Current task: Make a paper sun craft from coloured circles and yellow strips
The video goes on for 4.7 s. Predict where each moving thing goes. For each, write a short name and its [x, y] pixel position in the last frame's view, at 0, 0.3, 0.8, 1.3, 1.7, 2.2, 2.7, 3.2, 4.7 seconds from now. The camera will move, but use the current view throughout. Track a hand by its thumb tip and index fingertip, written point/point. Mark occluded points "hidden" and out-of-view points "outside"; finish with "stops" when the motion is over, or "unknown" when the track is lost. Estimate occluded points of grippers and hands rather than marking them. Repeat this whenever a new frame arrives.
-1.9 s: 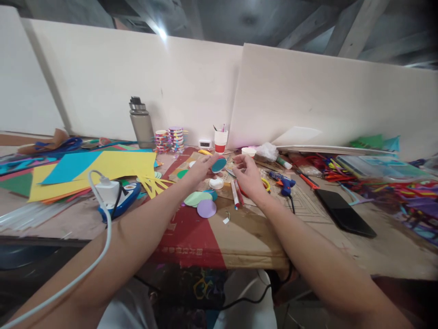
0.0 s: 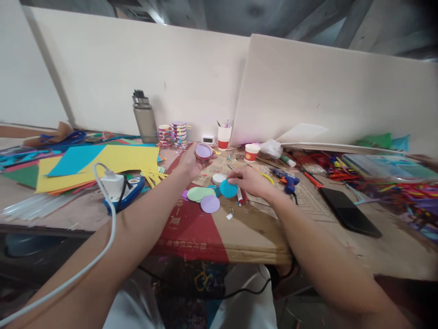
red-handled scissors: [242, 177] [242, 177] [241, 174] [233, 154] [219, 161] [221, 166] stops
left hand: [200, 142]/[210, 146] [203, 147]/[212, 146] [203, 144]/[213, 149] [204, 144]/[212, 147] [199, 137]/[208, 141] [203, 140]/[212, 141] [204, 140]/[214, 142] [206, 141]/[215, 143] [209, 142]/[217, 144]
right hand: [229, 181]/[228, 184] [248, 174]/[248, 174] [251, 181]/[251, 171] [237, 171]/[232, 155] [226, 179]/[234, 183] [226, 179]/[232, 186] [226, 179]/[232, 188] [227, 179]/[232, 188] [220, 180]/[229, 185]

